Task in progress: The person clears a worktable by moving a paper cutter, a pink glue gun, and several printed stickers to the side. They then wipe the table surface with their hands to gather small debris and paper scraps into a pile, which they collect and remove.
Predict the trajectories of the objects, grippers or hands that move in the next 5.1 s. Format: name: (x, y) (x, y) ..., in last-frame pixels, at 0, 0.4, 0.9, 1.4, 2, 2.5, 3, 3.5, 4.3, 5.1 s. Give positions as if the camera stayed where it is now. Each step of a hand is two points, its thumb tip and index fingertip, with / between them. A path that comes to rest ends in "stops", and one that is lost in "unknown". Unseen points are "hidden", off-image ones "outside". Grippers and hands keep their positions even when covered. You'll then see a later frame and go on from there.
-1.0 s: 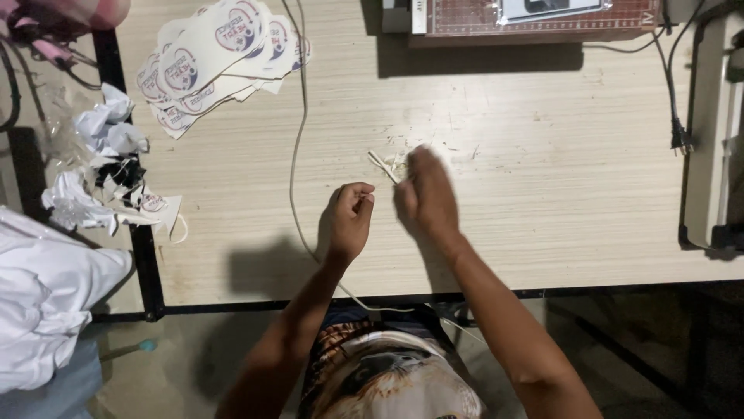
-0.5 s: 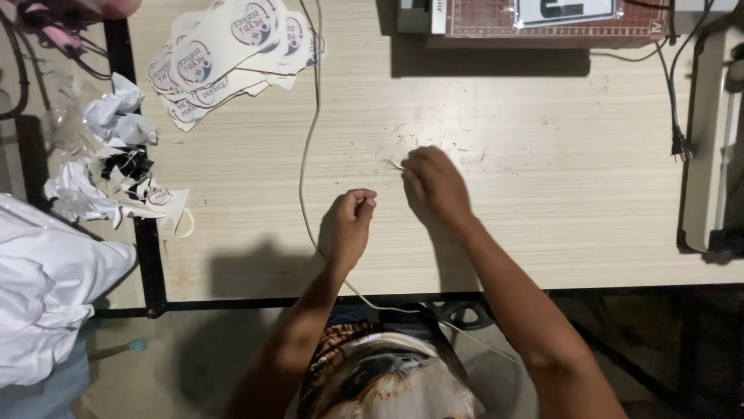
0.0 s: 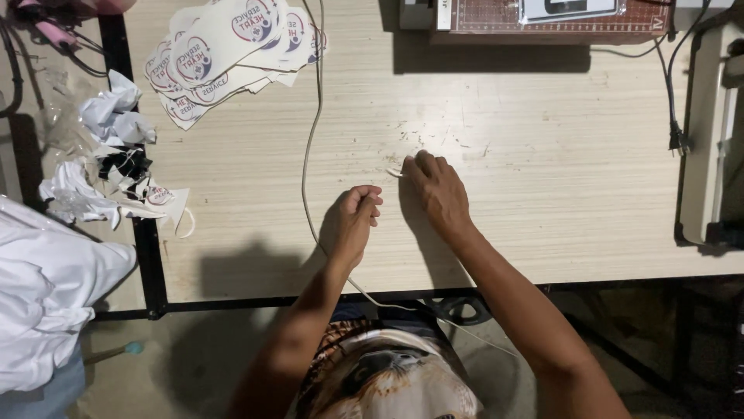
white paper scraps: (395, 173) (409, 176) (403, 198) (399, 197) (383, 213) (368, 223) (381, 214) (374, 214) (376, 213) (384, 213)
left hand: (374, 196)/(381, 192) (373, 188)/(386, 187) (403, 163)/(424, 170) (408, 163)/(429, 170) (388, 190)/(400, 200) (372, 205)/(384, 210) (379, 189)/(395, 199) (373, 188)/(388, 200) (377, 188)/(391, 199) (383, 184)/(401, 193)
right hand: (423, 179)/(412, 157) (430, 172)/(421, 159) (416, 196)/(407, 187) (423, 193)/(415, 185) (390, 152)/(382, 139) (428, 179)/(418, 171) (420, 151)/(416, 137) (434, 190)/(442, 160) (441, 174)/(440, 149) (440, 168)/(436, 164)

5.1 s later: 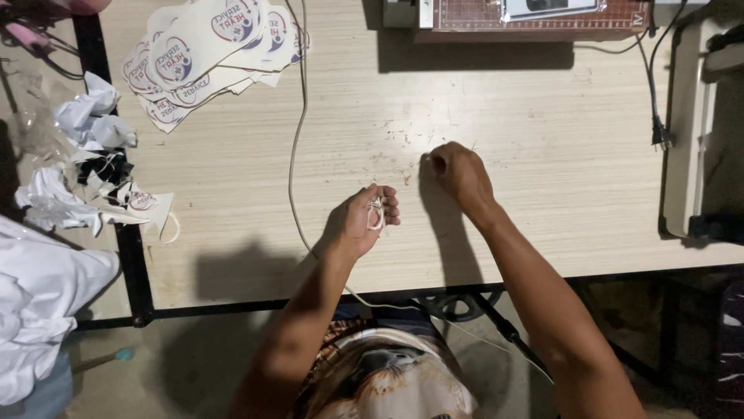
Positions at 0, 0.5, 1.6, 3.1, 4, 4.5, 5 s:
white paper scraps: (377, 213) (388, 225) (359, 217) (364, 218) (387, 216) (394, 221) hidden
left hand: (375, 184)/(393, 193) (397, 177)/(403, 189) (357, 186)/(365, 200) (363, 188)/(372, 204) (386, 185)/(400, 197) (398, 182)/(405, 193) (337, 191)/(342, 217)
right hand: (431, 167)/(428, 163) (403, 211)/(395, 201) (410, 174)/(407, 157) (418, 185)/(418, 169) (424, 183)/(417, 184) (404, 213)/(403, 201) (398, 204)/(399, 205)

